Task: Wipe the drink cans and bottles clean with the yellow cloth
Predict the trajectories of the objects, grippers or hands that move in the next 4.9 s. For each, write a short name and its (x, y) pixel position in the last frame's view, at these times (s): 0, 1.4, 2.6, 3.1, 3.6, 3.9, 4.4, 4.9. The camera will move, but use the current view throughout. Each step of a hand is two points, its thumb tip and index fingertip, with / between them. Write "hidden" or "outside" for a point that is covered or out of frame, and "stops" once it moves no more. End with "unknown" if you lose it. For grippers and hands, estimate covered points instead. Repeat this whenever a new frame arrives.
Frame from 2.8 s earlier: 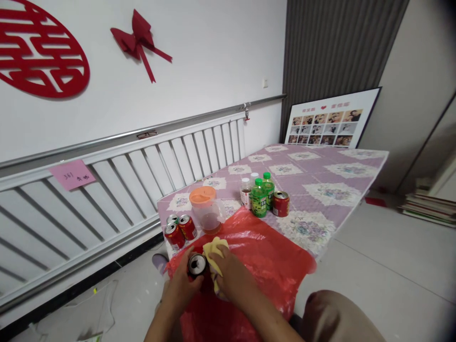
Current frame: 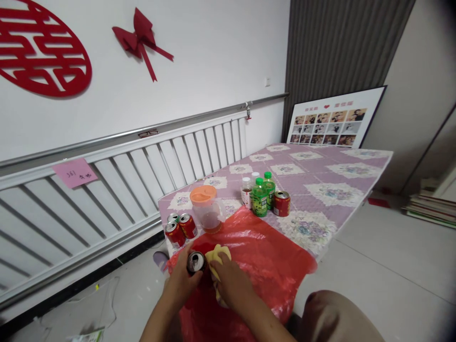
yellow cloth: (217, 262) (216, 259) (216, 260) (215, 260) (216, 262) (213, 257) (219, 270) (216, 284)
right hand: (222, 282)/(209, 263) (220, 280)/(208, 262) (221, 284)/(208, 264) (219, 280)/(206, 262) (220, 279)/(207, 262) (217, 274)/(205, 253) (221, 291)/(207, 269) (218, 308)/(202, 281)

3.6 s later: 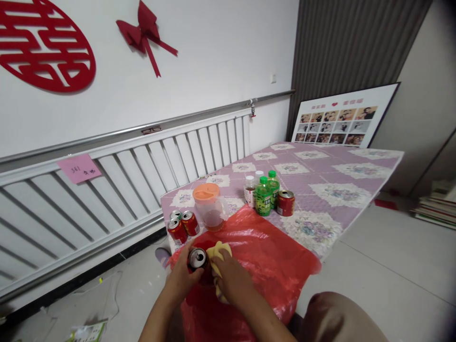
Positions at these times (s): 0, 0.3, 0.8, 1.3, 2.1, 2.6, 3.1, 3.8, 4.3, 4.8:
yellow cloth: (219, 260) (216, 255) (221, 269) (219, 282) (211, 242) (220, 253) (219, 254) stops
left hand: (198, 269)/(194, 240) (197, 270)/(195, 239) (201, 265)/(193, 240) (202, 262)/(193, 239) (197, 270)/(202, 234) (195, 272)/(201, 235) (203, 263)/(193, 239) (197, 270)/(197, 238) (197, 271)/(199, 238) (201, 265)/(192, 239)
right hand: (222, 278)/(210, 260) (220, 272)/(208, 251) (223, 290)/(210, 267) (221, 307)/(205, 279) (217, 258)/(205, 245) (219, 266)/(210, 258) (218, 270)/(209, 259) (217, 271)/(208, 256) (217, 272)/(209, 261) (217, 268)/(208, 257)

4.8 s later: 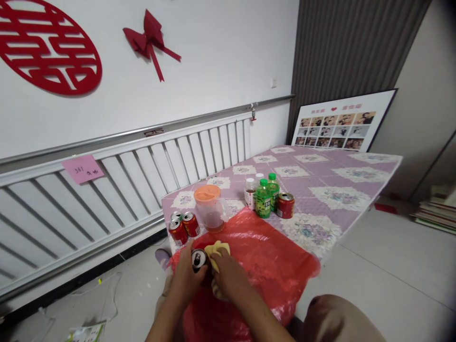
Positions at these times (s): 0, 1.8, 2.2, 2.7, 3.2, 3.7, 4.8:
yellow cloth: (217, 256) (214, 251) (217, 256) (211, 247) (214, 253) (219, 259) (243, 249)
left hand: (201, 265)/(193, 240) (199, 272)/(197, 241) stops
right hand: (217, 268)/(208, 257) (218, 270)/(206, 250) (217, 271)/(208, 260) (216, 267)/(204, 247) (217, 267)/(205, 253) (221, 274)/(209, 262) (254, 255)/(243, 239)

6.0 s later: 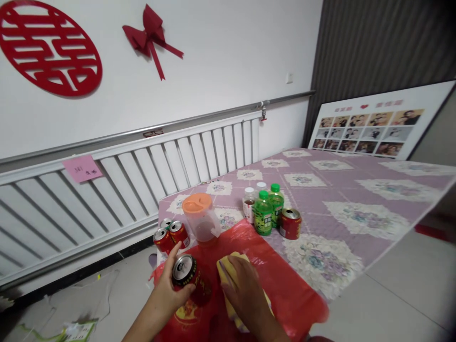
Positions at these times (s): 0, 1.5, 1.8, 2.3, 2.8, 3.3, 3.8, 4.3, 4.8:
red can with black rim: (190, 278) (280, 235) (275, 235) (278, 238) (277, 231) stops
left hand: (193, 279)/(178, 242) (264, 292)/(265, 273) (267, 289)/(268, 276) (267, 289)/(267, 276) (268, 289)/(267, 276) (270, 288)/(266, 271) (255, 281)/(257, 265) (181, 244)/(187, 232) (178, 239)/(184, 215)
right hand: (225, 282)/(223, 261) (273, 240)/(283, 233) (271, 242)/(280, 232) (280, 250)/(287, 245) (277, 252)/(276, 254) (274, 248)/(274, 249) (258, 256)/(256, 253) (229, 275)/(225, 272) (229, 272)/(227, 270)

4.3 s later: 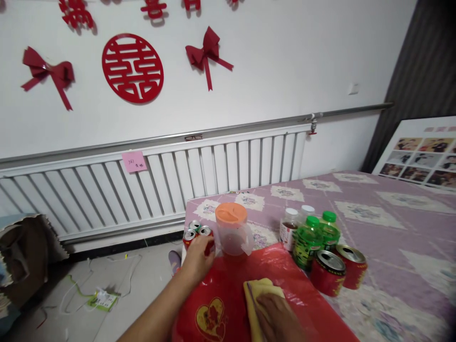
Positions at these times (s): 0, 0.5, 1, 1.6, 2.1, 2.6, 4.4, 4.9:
red cola can: (207, 239) (207, 240) (207, 238) (204, 287) (202, 296) stops
clear pitcher with orange lid: (233, 230) (233, 230) (233, 230) (233, 230) (233, 230) (233, 230) (226, 227) (233, 245)
left hand: (210, 254)/(217, 242) (205, 247)/(213, 223) (205, 244)/(211, 229) (202, 294)/(204, 271) (201, 307)/(207, 258) (205, 307)/(205, 278) (209, 311)/(208, 277) (209, 309)/(207, 274)
right hand: (259, 307)/(254, 301) (261, 303)/(257, 300) (261, 303)/(257, 301) (260, 304)/(257, 302) (260, 304)/(258, 300) (262, 304)/(258, 299) (234, 219)/(238, 231) (246, 208)/(262, 230)

